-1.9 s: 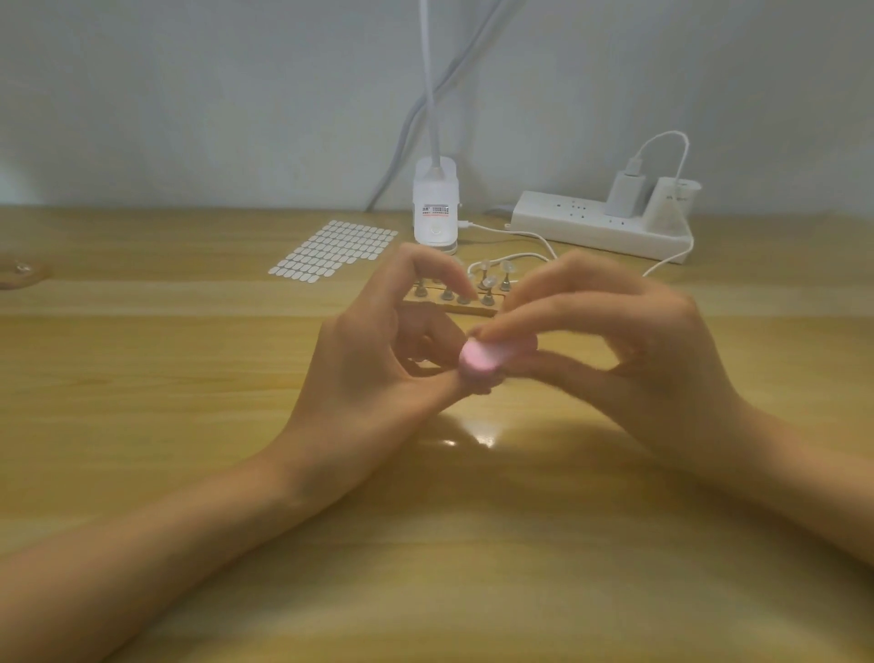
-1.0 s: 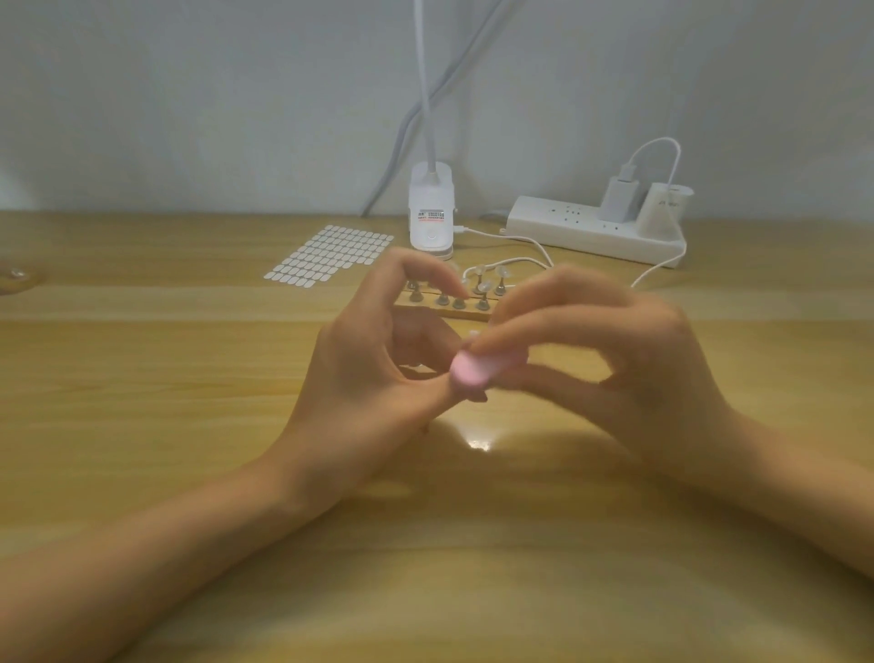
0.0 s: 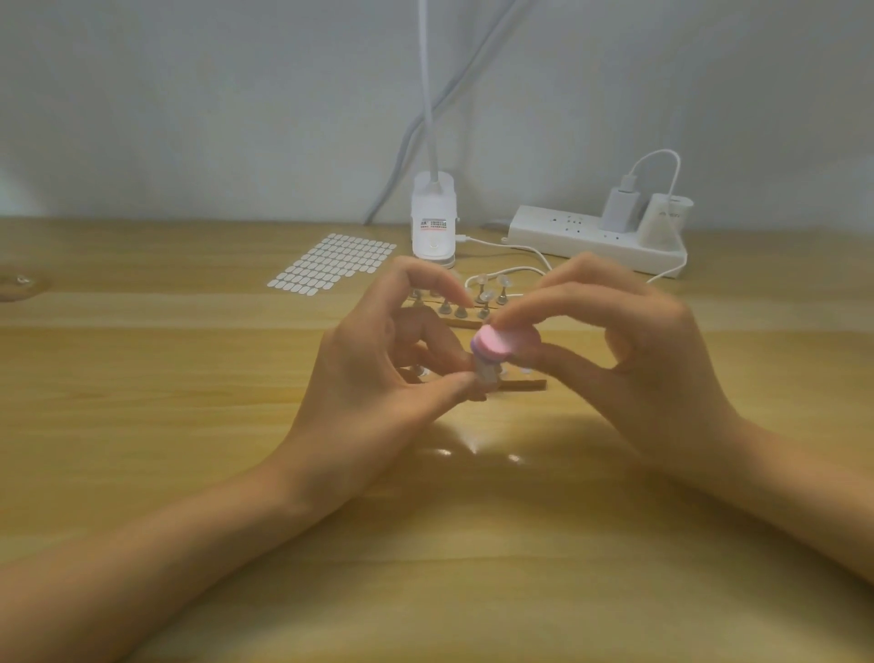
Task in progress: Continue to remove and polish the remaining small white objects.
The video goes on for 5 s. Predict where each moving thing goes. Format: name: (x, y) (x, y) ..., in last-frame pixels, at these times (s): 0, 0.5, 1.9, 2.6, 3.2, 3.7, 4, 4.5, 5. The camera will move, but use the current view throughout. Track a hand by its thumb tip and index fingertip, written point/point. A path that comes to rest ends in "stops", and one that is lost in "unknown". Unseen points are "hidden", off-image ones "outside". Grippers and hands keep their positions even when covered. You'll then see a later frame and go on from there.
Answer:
pink oval nail buffer: (505, 342) (497, 361) (496, 378) (514, 345) (499, 378) (510, 374) (524, 352) (522, 354) (516, 356)
right hand: (501, 359)/(490, 326) (497, 370)/(485, 339) (494, 376)/(486, 346) (508, 354)/(500, 320) (495, 379)/(491, 350) (504, 377)/(510, 352) (517, 365)/(525, 343) (513, 365)/(522, 344) (509, 363)/(512, 349)

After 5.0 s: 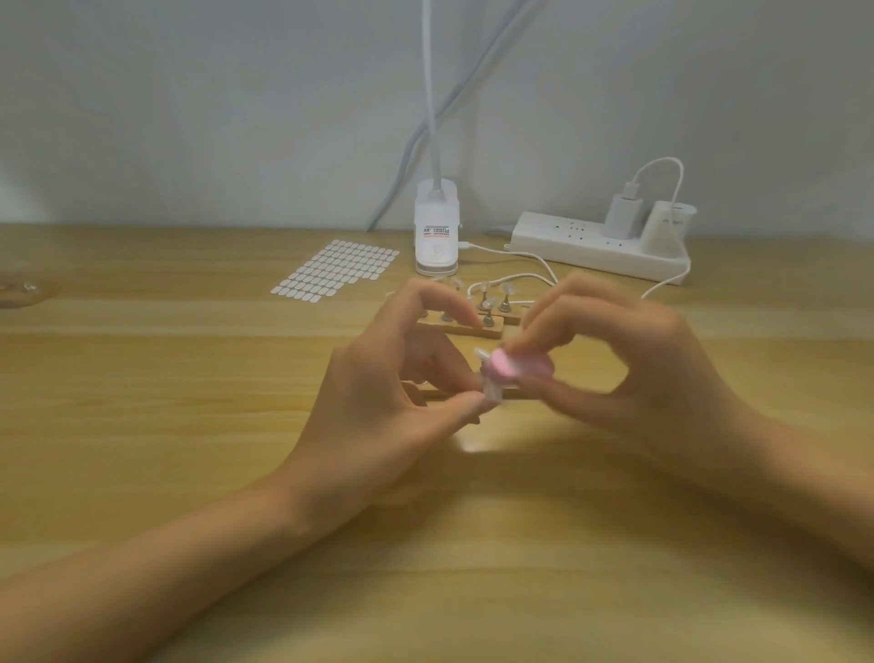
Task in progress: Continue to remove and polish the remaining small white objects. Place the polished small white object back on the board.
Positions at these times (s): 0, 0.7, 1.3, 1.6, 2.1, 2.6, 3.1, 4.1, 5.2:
pink oval nail buffer: (519, 365) (499, 398) (518, 365) (525, 352) (518, 363) (508, 379) (557, 442) (558, 443) (604, 424)
white nail tip on metal stand: (492, 390) (492, 393) (493, 396) (493, 394) (488, 390) (487, 400) (492, 387) (530, 360) hidden
wooden nail stand board: (481, 392) (481, 392) (481, 392) (481, 392) (481, 392) (481, 392) (481, 392) (466, 381) (805, 326)
left hand: (516, 387)/(480, 320) (528, 393)/(492, 325) (521, 397)/(487, 328) (513, 398)/(483, 329) (520, 395)/(482, 329) (523, 395)/(483, 327) (508, 379)/(491, 299) (475, 407)/(440, 294) (569, 537)/(614, 479)
right hand: (513, 372)/(515, 358) (499, 386)/(502, 371) (510, 367)/(512, 356) (517, 360)/(523, 346) (513, 368)/(515, 359) (505, 382)/(504, 370) (550, 472)/(524, 418) (525, 368)/(522, 346) (771, 376)/(832, 243)

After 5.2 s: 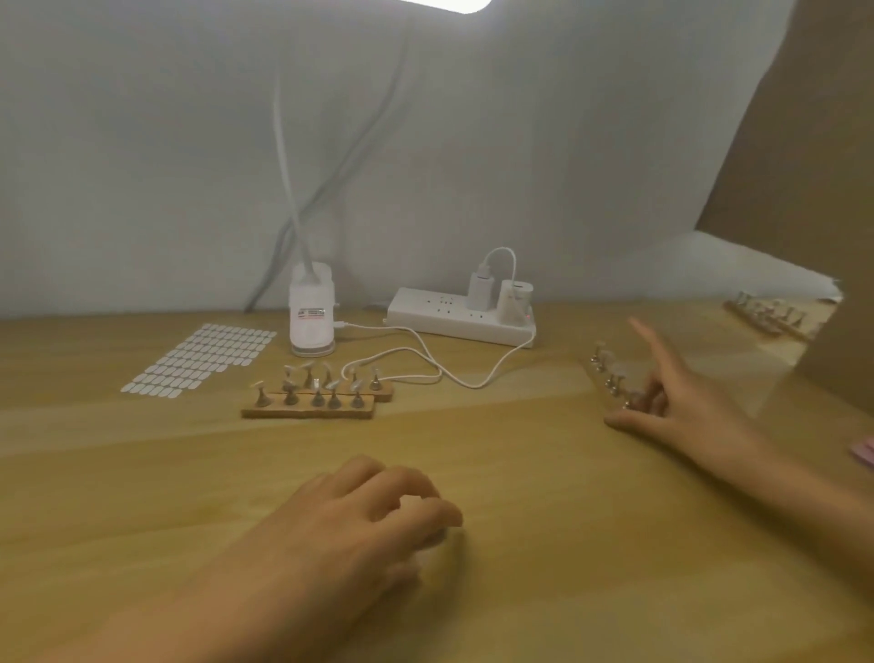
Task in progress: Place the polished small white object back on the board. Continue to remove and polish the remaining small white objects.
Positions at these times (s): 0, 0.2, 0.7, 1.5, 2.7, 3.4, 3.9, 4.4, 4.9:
pink oval nail buffer: (457, 494) (464, 490) hidden hidden hidden (523, 430) (404, 432) (415, 426) (378, 426)
wooden nail stand board: (610, 383) (576, 375) (574, 353) (576, 375) (785, 353) hidden hidden hidden hidden
wooden nail stand board: (309, 407) (309, 407) (309, 407) (309, 407) (309, 407) (309, 407) (326, 450) (351, 494) (345, 505)
small nail tip on metal stand: (262, 395) (262, 395) (262, 395) (262, 395) (262, 395) (267, 421) (270, 441) (284, 486) (285, 507)
small nail tip on metal stand: (291, 395) (291, 395) (291, 395) (291, 395) (291, 395) (299, 419) (305, 437) (324, 478) (322, 488)
left hand: (430, 616)/(465, 549) (476, 495)/(500, 482) (539, 437)/(551, 419) (539, 445)/(555, 430) (531, 443)/(553, 429) (345, 362)/(329, 286) (259, 464)/(260, 400) (286, 515)/(298, 488) (285, 507)/(279, 513)
right hand: (600, 423)/(623, 314) (581, 420)/(591, 316) (558, 403)/(516, 352) (562, 381)/(509, 323) (766, 383)/(768, 382) (533, 455)/(495, 395) (406, 438)/(395, 413) (415, 423)/(400, 412) (378, 421)/(358, 392)

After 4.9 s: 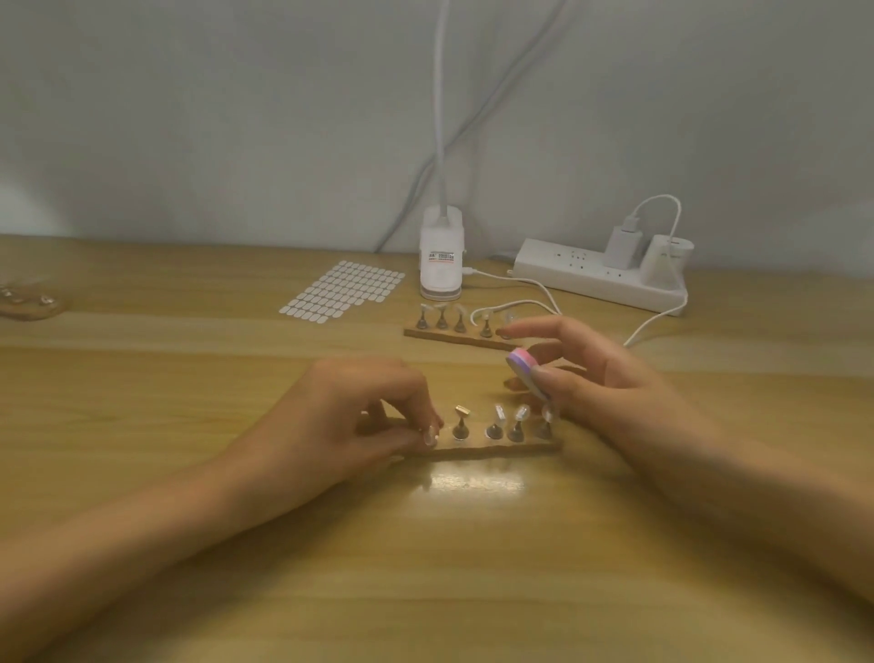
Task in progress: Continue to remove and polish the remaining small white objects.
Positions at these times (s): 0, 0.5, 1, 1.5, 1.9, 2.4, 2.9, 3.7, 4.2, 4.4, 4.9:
pink oval nail buffer: (527, 372) (490, 357) (493, 363) (480, 392) (477, 396) (497, 361) (478, 394) (473, 400) (498, 360) (497, 359) (473, 396)
wooden nail stand board: (483, 444) (488, 481) stops
small nail tip on metal stand: (430, 435) (465, 371) (476, 380) (477, 380) (478, 380) (479, 380) hidden hidden (480, 381) (479, 377) (479, 373)
small nail tip on metal stand: (462, 424) (462, 461) stops
left hand: (429, 435)/(427, 439) (473, 381)/(474, 373) (485, 383)/(481, 382) (485, 383)/(475, 388) (489, 383)/(480, 385) (488, 385)/(479, 387) (493, 383)/(483, 387) (487, 389)/(483, 384) (489, 386)/(487, 381) (483, 379)/(476, 381) (481, 382)/(476, 383)
right hand: (529, 366)/(505, 335) (489, 364)/(481, 343) (491, 373)/(479, 353) (488, 385)/(475, 369) (488, 386)/(474, 370) (493, 373)/(480, 354) (489, 382)/(475, 369) (487, 386)/(471, 376) (496, 372)/(480, 353) (496, 371)/(483, 351) (489, 384)/(472, 367)

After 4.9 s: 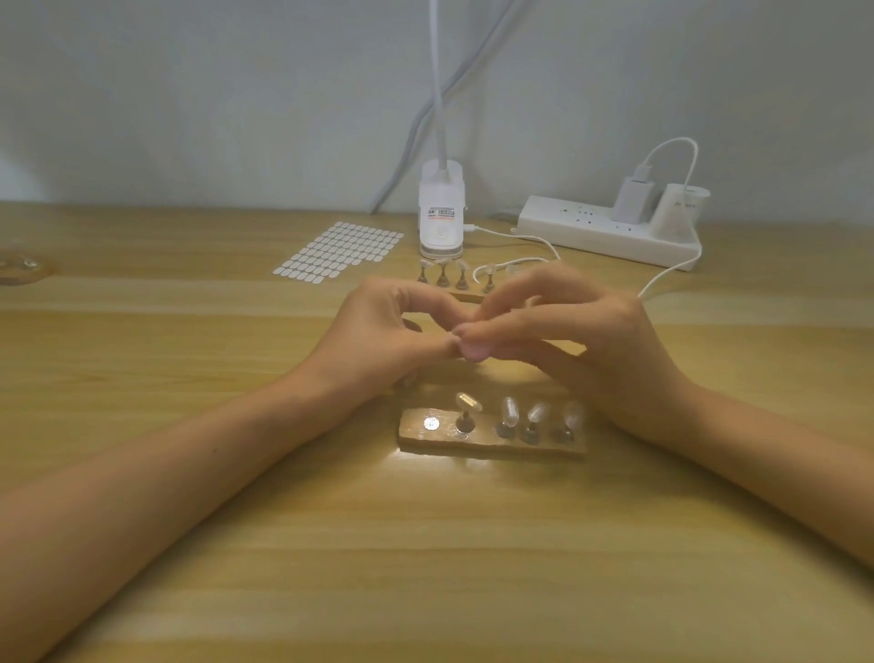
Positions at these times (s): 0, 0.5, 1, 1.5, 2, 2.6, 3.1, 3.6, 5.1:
pink oval nail buffer: (477, 349) (521, 290) (513, 304) (501, 320) (490, 330) (486, 331) (504, 303) (483, 338) (497, 311)
left hand: (484, 335)/(480, 335) (485, 330)/(479, 324) (481, 336)/(480, 325) (494, 337)/(495, 335) (498, 328)/(486, 335) (503, 327)/(489, 337) (498, 334)/(488, 336) (496, 333)/(486, 339) (506, 324)/(495, 331)
right hand: (493, 337)/(475, 319) (519, 297)/(509, 286) (512, 313)/(499, 294) (503, 324)/(490, 304) (495, 332)/(478, 310) (498, 325)/(482, 301) (506, 313)/(490, 286) (496, 328)/(480, 304) (502, 315)/(485, 293)

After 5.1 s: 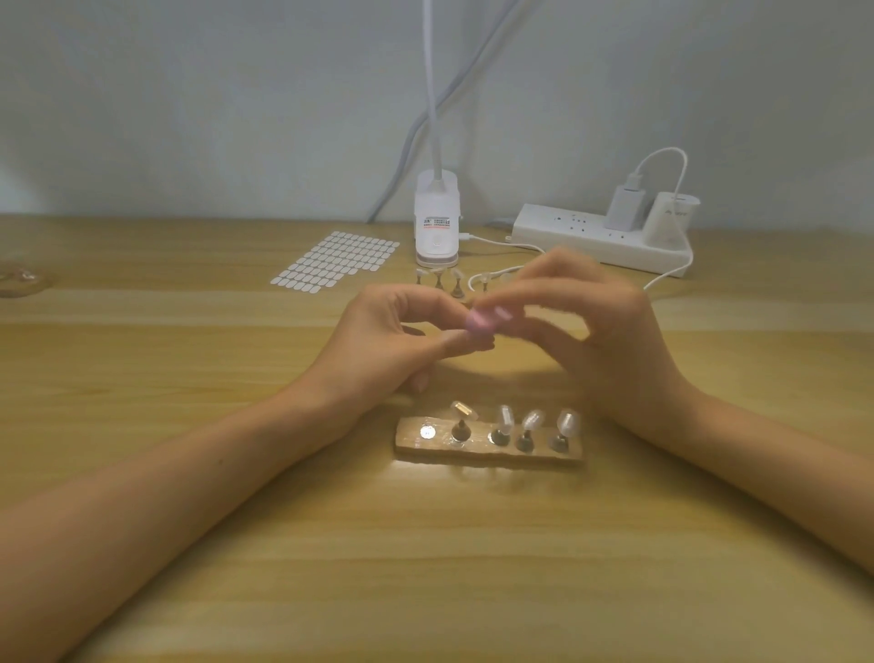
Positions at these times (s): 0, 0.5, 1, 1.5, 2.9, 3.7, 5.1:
pink oval nail buffer: (492, 320) (497, 320) (499, 322) (490, 341) (501, 339) (506, 330) (503, 313)
small nail tip on metal stand: (462, 422) (462, 422) (462, 422) (462, 422) (462, 422) (468, 421) (473, 321)
left hand: (501, 333)/(490, 340) (503, 336)/(498, 336) (500, 342)/(491, 342) (498, 341)/(481, 347) (441, 432)/(439, 421) (466, 433)/(457, 428) (475, 333)/(477, 326)
right hand: (497, 324)/(480, 302) (496, 329)/(480, 300) (493, 323)/(489, 281) (498, 333)/(482, 310) (498, 344)/(488, 325) (504, 337)/(493, 321) (502, 322)/(492, 303)

